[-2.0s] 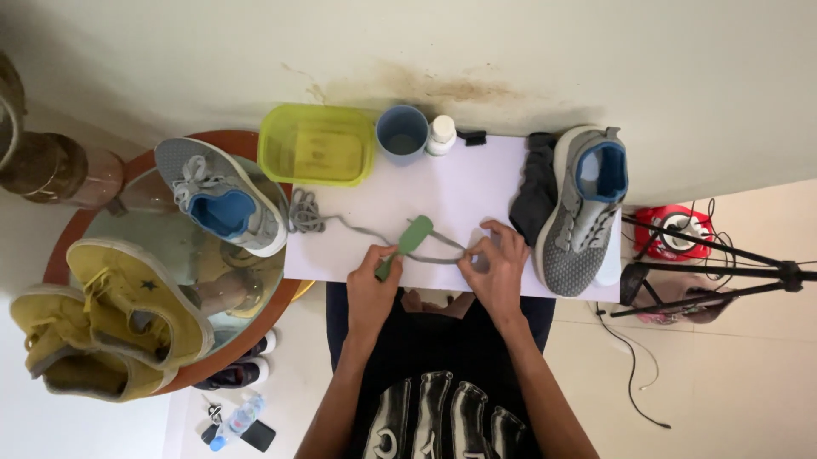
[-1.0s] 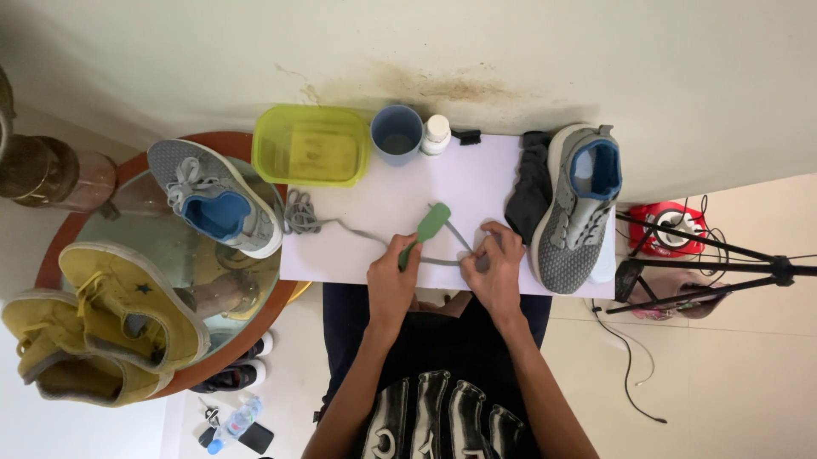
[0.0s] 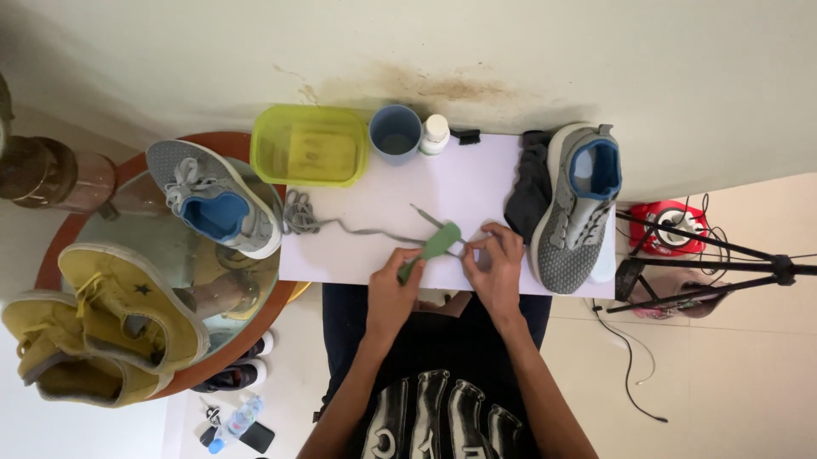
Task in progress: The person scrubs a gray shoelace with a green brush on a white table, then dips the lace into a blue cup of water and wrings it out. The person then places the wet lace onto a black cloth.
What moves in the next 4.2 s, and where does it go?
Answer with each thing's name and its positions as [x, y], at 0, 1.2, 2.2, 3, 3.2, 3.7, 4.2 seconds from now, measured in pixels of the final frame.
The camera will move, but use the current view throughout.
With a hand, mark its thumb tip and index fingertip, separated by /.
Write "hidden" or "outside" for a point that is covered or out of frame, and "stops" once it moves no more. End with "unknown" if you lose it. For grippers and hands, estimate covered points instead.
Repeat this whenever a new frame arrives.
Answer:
green brush: [433, 247] [423, 242] [426, 230] [447, 246] [439, 238] [434, 240] [436, 248]
right hand: [469, 245]/[472, 250] [470, 247]/[472, 249] [479, 235]/[483, 237] [476, 239]/[479, 239] [472, 237]/[474, 239] [462, 243]/[465, 243] [463, 244]/[466, 245]

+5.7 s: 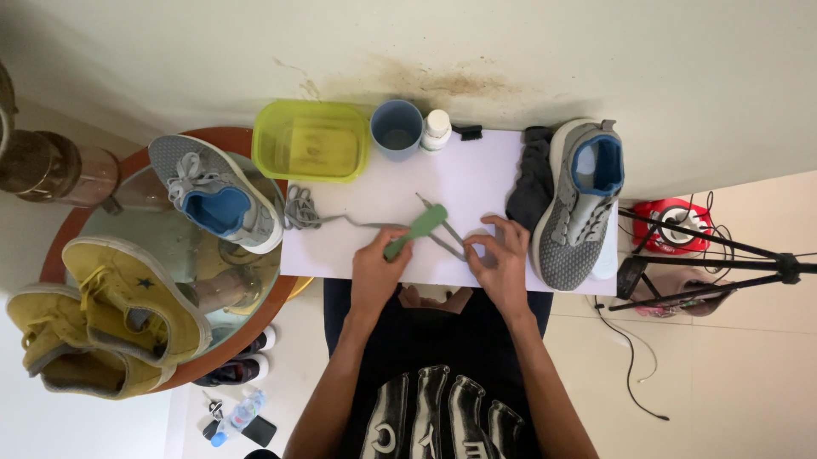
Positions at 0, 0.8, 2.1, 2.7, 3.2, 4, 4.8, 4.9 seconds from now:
green brush: [420, 228] [403, 225] [401, 223] [420, 234] [408, 229] [408, 231] [405, 226] [410, 231]
gray shoelace: [382, 226] [380, 224] [379, 223] [381, 223] [381, 220] [381, 200] stops
left hand: [411, 244]/[407, 238] [394, 241]/[390, 238] [392, 238]/[388, 238] [411, 251]/[407, 251] [400, 247]/[396, 239] [400, 244]/[396, 244] [397, 240]/[395, 240] [400, 245]/[397, 247]
right hand: [467, 244]/[466, 243] [471, 250]/[470, 251] [472, 252]/[446, 241] [471, 250]/[444, 239] [459, 239]/[450, 235] [437, 225]/[445, 209] [436, 225]/[441, 215] [436, 224]/[442, 215]

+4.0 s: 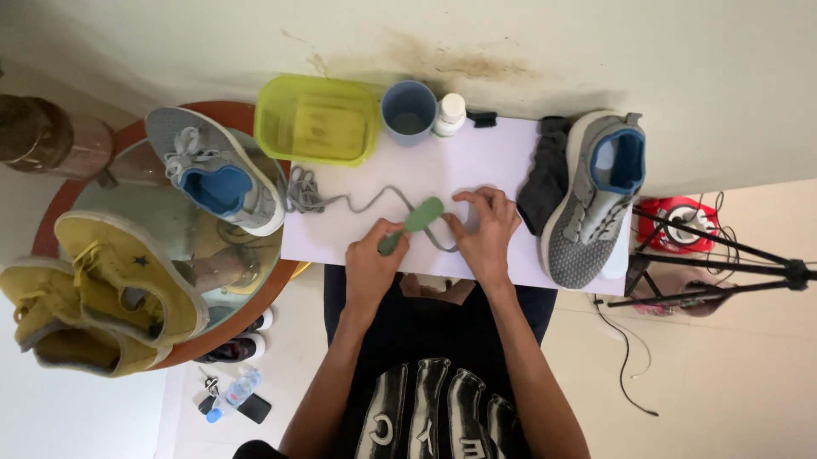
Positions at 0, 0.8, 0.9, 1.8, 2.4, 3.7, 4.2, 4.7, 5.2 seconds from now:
left hand: [406, 235]/[402, 235] [403, 231]/[401, 231] [407, 236]/[403, 238] [399, 243]/[396, 240] [410, 238]/[404, 234] [427, 227]/[412, 233] [421, 233]/[412, 233] [402, 241]/[393, 240] [400, 240]/[392, 238]
right hand: [445, 216]/[455, 200] [444, 216]/[450, 206] [444, 215]/[451, 206] [444, 213]/[430, 200] stops

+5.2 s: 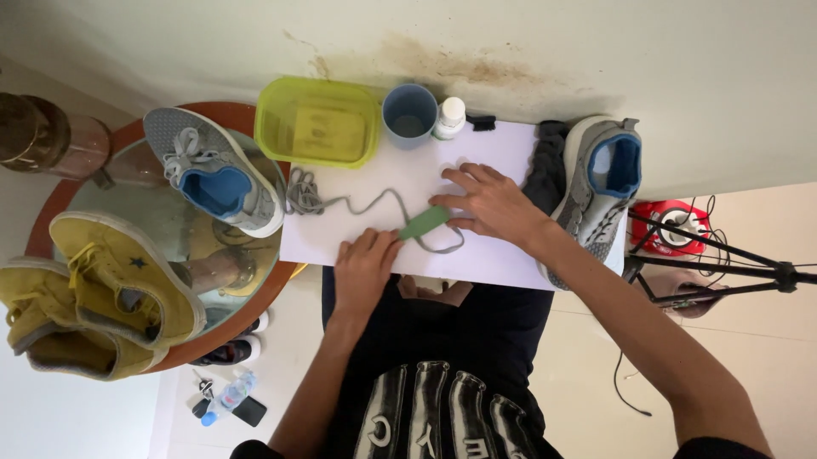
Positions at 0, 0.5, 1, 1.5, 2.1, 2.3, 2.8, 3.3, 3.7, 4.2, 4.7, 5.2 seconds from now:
green brush: [414, 228] [428, 220] [389, 215] [422, 227] [417, 224] [400, 212] [392, 210] [393, 211] [428, 228] [421, 224] [397, 208] [406, 214]
left hand: [402, 241]/[394, 240] [422, 232]/[414, 228] [370, 227]/[369, 227] [412, 239]/[401, 232] [405, 236]/[395, 234] [390, 229]/[382, 230] [379, 227]/[374, 230] [382, 227]/[376, 230] [416, 243]/[407, 242] [408, 236]/[401, 234] [383, 221]/[379, 224] [391, 224]/[386, 228]
right hand: [449, 223]/[435, 201] [450, 223]/[432, 200] [445, 220]/[432, 199] [453, 234]/[451, 230] [454, 234]/[452, 233] [454, 235]/[453, 233] [445, 226]/[443, 205] [446, 208]/[454, 187] [451, 229]/[462, 216] [448, 232]/[463, 222] [422, 239]/[433, 186] [481, 221]/[480, 203]

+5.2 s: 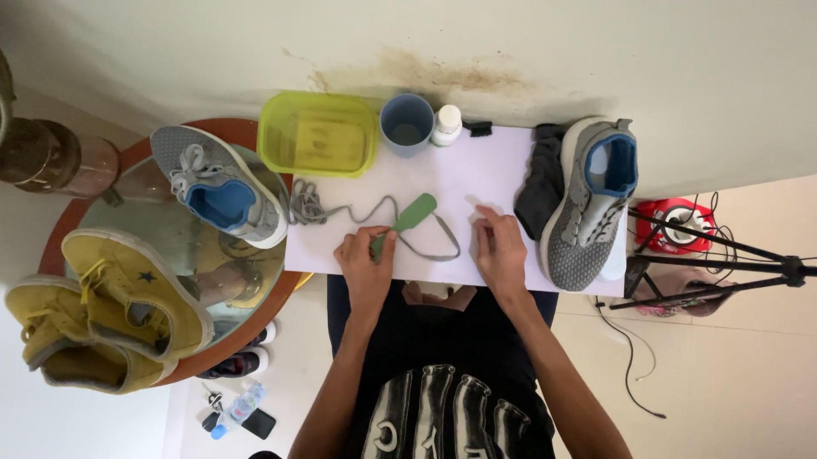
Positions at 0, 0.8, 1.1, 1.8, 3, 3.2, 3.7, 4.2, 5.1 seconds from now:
green brush: [406, 221] [421, 231] [396, 217] [331, 148] [266, 155] stops
gray shoelace: [389, 198] [389, 198] [388, 198] [390, 199] [379, 195] [379, 195] [379, 195] [379, 195] [390, 180]
small white bottle: [447, 125] [447, 125] [447, 125] [447, 125] hidden hidden [462, 116] [440, 135] [440, 135]
left hand: [392, 231]/[387, 236] [407, 239]/[399, 236] [363, 225]/[365, 222] [322, 168]/[321, 158] [368, 175]/[363, 160] [367, 175]/[365, 161] [382, 176]/[380, 162] [386, 178]/[379, 164] [384, 164]/[388, 142]
right hand: [480, 225]/[479, 208] [452, 241]/[458, 238] [457, 241]/[460, 241] [467, 240]/[467, 241] [394, 155]/[406, 99] [392, 152]/[408, 96] [408, 151]/[422, 94] [430, 131]/[428, 97] [410, 138]/[399, 162]

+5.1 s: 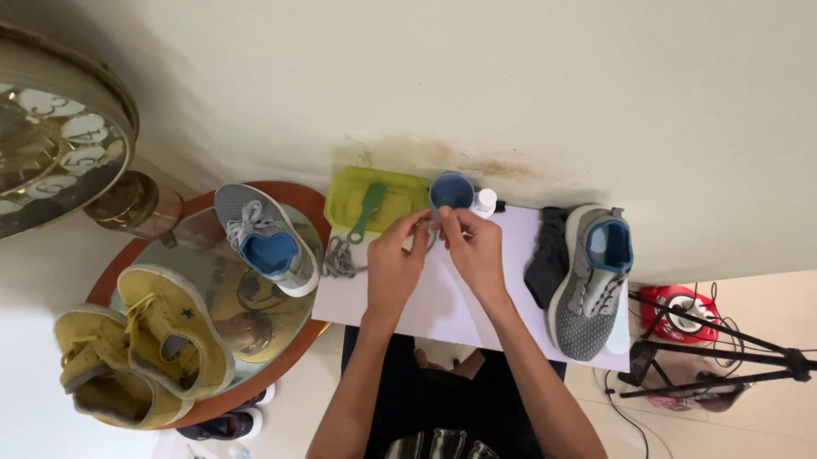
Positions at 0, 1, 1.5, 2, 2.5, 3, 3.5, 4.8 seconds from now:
gray shoelace: [430, 238] [409, 250] [410, 251] [412, 253] [370, 266] stops
left hand: [424, 226]/[430, 209] [406, 214]/[423, 223] [405, 216]/[422, 208] [406, 219]/[428, 205] [404, 205]/[426, 198] [400, 209]/[419, 209] [403, 211]/[418, 215] [397, 206]/[405, 214]
right hand: [446, 208]/[435, 226] [409, 219]/[401, 221] [408, 222]/[403, 232] [409, 224]/[402, 234] [408, 225]/[402, 231] [413, 217]/[403, 220] [406, 220]/[403, 229] [401, 221]/[397, 229]

